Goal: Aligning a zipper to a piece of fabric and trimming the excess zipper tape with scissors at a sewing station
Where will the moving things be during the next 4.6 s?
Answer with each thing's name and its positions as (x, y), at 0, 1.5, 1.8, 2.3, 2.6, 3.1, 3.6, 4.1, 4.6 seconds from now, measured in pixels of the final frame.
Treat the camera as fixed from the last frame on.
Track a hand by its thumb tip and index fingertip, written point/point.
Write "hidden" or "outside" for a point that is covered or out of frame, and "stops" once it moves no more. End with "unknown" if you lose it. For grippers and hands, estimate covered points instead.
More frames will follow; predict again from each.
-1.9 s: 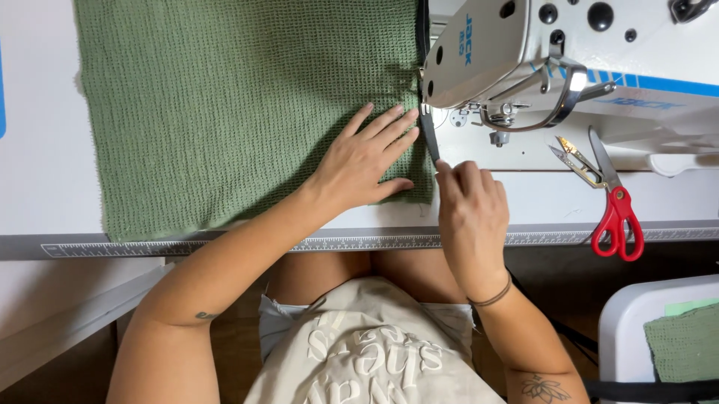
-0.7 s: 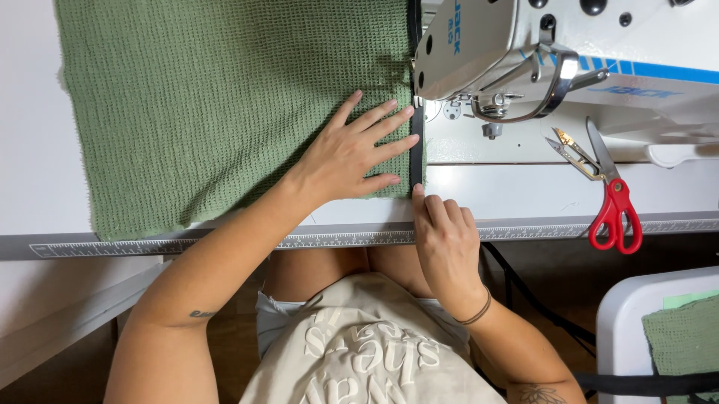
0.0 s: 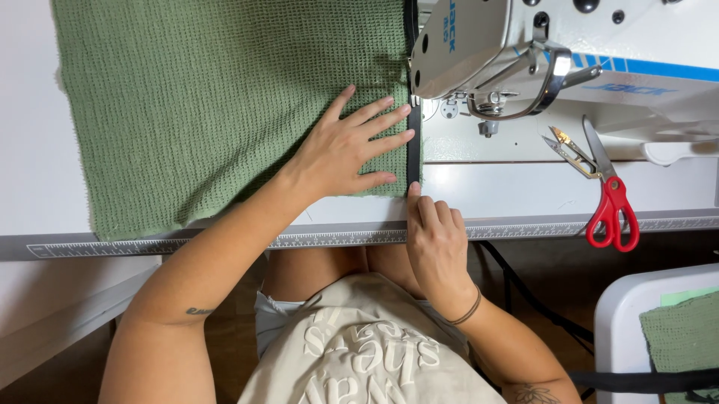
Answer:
green waffle-knit fabric: (234, 103) (221, 49) (212, 43) (213, 38) (214, 44) (214, 45) (217, 48) (212, 48) (211, 53)
black zipper tape: (411, 67) (417, 18) (414, 12) (415, 13) (414, 14) (412, 12) (412, 15) (412, 15) (405, 18)
left hand: (399, 178)/(412, 136) (399, 95)/(408, 48) (395, 130)/(409, 108) (398, 126)/(409, 101) (402, 136)/(408, 99) (404, 133)/(408, 89) (405, 138)/(410, 92) (405, 142)/(409, 107) (397, 125)/(402, 97)
right hand: (428, 209)/(413, 188) (385, 146)/(418, 105) (378, 159)/(415, 112) (586, 139)/(635, 126) (602, 148)/(670, 145) (600, 148)/(661, 142) (607, 153)/(625, 144) (599, 152)/(641, 144) (602, 214)/(618, 197)

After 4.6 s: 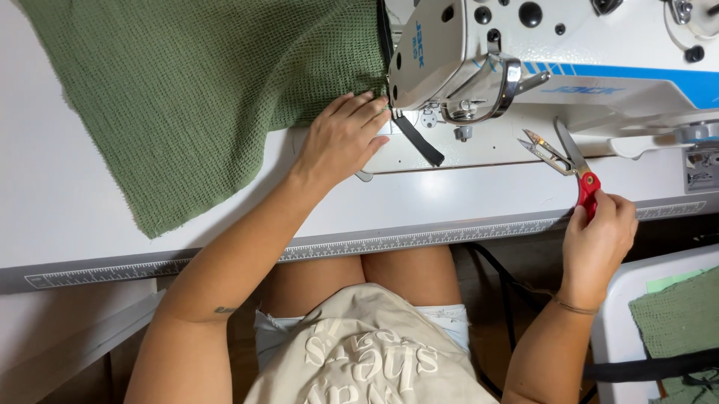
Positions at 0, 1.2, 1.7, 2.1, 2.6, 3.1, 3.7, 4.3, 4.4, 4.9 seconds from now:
green waffle-knit fabric: (208, 84) (173, 51) (156, 44) (158, 43) (131, 66) (114, 175) (116, 243) (305, 286) (326, 283) (327, 260)
black zipper tape: (385, 43) (356, 38) (339, 42) (340, 44) (310, 19) (294, 177) outside (154, 266) (213, 252) (289, 260)
red-handled scissors: (588, 184) (464, 212) (425, 201) (416, 199) (513, 176) (502, 181) stops
left hand: (386, 139)/(388, 113) (336, 121)/(343, 131) (310, 126)/(305, 142) (309, 123)/(309, 142) (271, 120)/(279, 127) (168, 234)/(182, 239) outside/(2, 358) outside/(154, 396) (170, 390)/(190, 387) (305, 340)/(311, 335)
right hand: (585, 209)/(597, 193) (463, 244)/(482, 246) (436, 222)/(434, 232) (419, 229)/(429, 228) (523, 216)/(534, 198) (399, 204)/(406, 167) (362, 267)/(391, 273) (510, 289)/(522, 295) (510, 274)/(479, 263) (421, 331)/(419, 324)

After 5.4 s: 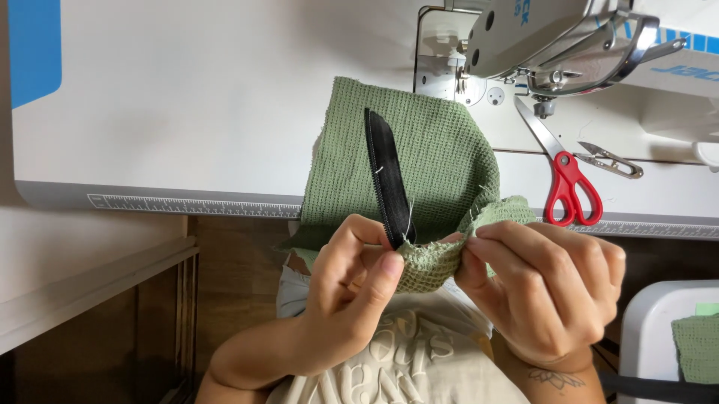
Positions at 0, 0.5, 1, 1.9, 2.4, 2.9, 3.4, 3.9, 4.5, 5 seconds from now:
green waffle-knit fabric: (410, 185) (406, 184) (409, 190) (289, 212) (248, 196) (283, 123) (292, 171) (300, 181) stops
black zipper tape: (385, 182) (382, 161) (329, 119) (170, 219) (327, 212) (391, 176) (406, 162) (403, 186) (398, 180) (400, 173)
red-handled scissors: (564, 165) (564, 165) (564, 165) (564, 165) (564, 165) (564, 165) (564, 165) (564, 165) (565, 158) (568, 183)
left hand: (396, 261)/(391, 262) (389, 224)/(388, 227) (345, 174)/(346, 180) outside outside (371, 199)/(383, 160) (389, 130)/(382, 107) (407, 146)/(424, 90) (442, 107)/(434, 127) (441, 63)/(447, 80)
right hand: (469, 241)/(477, 241) (502, 223)/(506, 223) (649, 225)/(649, 229) (397, 243)/(410, 226) outside (446, 133)/(432, 114) (413, 151)/(419, 149) (455, 118)/(458, 116) (575, 171)/(589, 165) (570, 222)/(585, 216)

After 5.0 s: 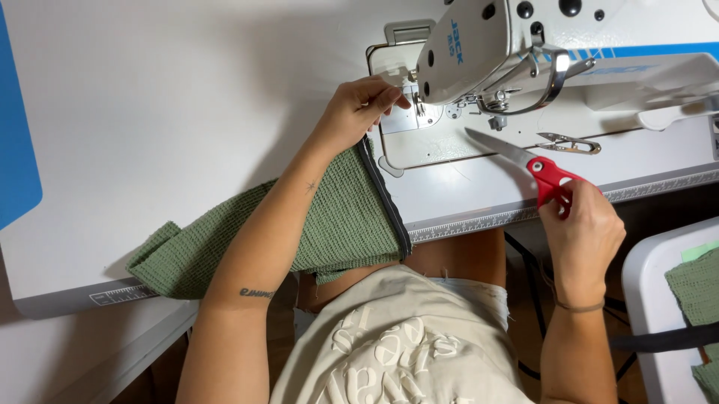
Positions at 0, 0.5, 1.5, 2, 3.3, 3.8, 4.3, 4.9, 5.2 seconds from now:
green waffle-knit fabric: (290, 224) (290, 224) (290, 224) (289, 225) (278, 180) (278, 207) (298, 210) (299, 222) (312, 238)
black zipper tape: (385, 196) (386, 194) (378, 188) (378, 184) (321, 134) (309, 163) (401, 188) (412, 214) (427, 245)
red-handled scissors: (540, 169) (447, 172) (553, 162) (578, 142) stops
left hand: (399, 94)/(408, 106) (394, 86)/(410, 104) (294, 20)/outside (358, 102)/(362, 97) unknown
right hand: (553, 205)/(564, 197) (439, 214)/(480, 191) (552, 198)/(573, 185) (403, 229)/(419, 217) (416, 235)/(400, 225) (482, 245)/(473, 266) (417, 348)/(423, 345) (423, 336)/(433, 323) (450, 176)/(466, 136)

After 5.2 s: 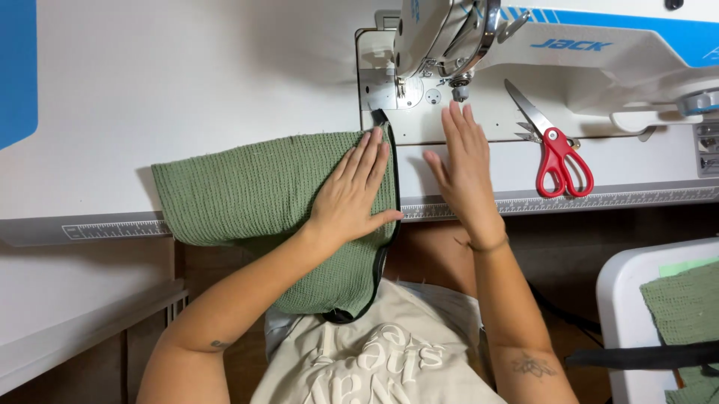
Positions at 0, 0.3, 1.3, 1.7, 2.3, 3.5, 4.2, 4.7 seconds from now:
green waffle-knit fabric: (286, 208) (288, 212) (304, 191) stops
black zipper tape: (395, 224) (390, 223) (409, 213) (412, 210) (412, 209) (412, 202) (410, 210) (414, 212)
left hand: (407, 219)/(388, 145) (395, 234)/(393, 162) (417, 188)/(411, 122) (409, 170)/(400, 116) (414, 165)/(405, 113) (411, 149)/(404, 97) (409, 148)/(403, 96) (272, 191)/(222, 164)
right hand: (420, 154)/(438, 116) (396, 131)/(418, 93) (446, 92)/(447, 87) (415, 125)/(408, 103) (418, 126)/(416, 99) (410, 106)/(412, 100) (413, 108)/(416, 102) (408, 234)/(424, 232)

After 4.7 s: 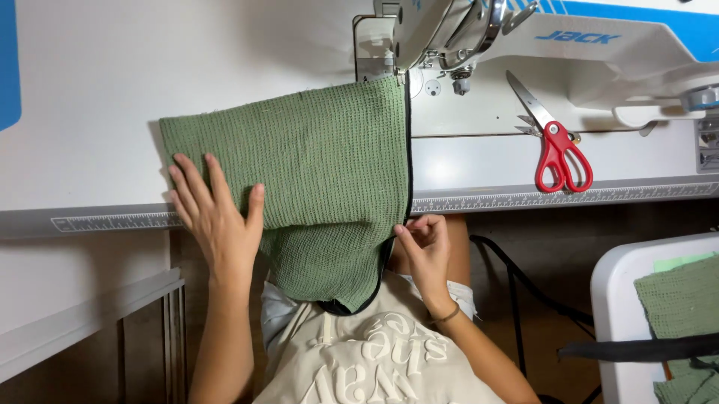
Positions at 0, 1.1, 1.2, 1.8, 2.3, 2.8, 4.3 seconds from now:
left hand: (262, 182)/(210, 154) (293, 109)/(293, 73) (397, 143)/(398, 111) (416, 143)/(409, 93) (418, 139)/(410, 88) (416, 136)/(409, 83) (422, 139)/(412, 90)
right hand: (402, 226)/(419, 224) (410, 239)/(404, 216) (411, 238)/(403, 216) (418, 237)/(411, 212) (638, 137)/(638, 99) (647, 171)/(633, 114) (476, 195)/(479, 180)

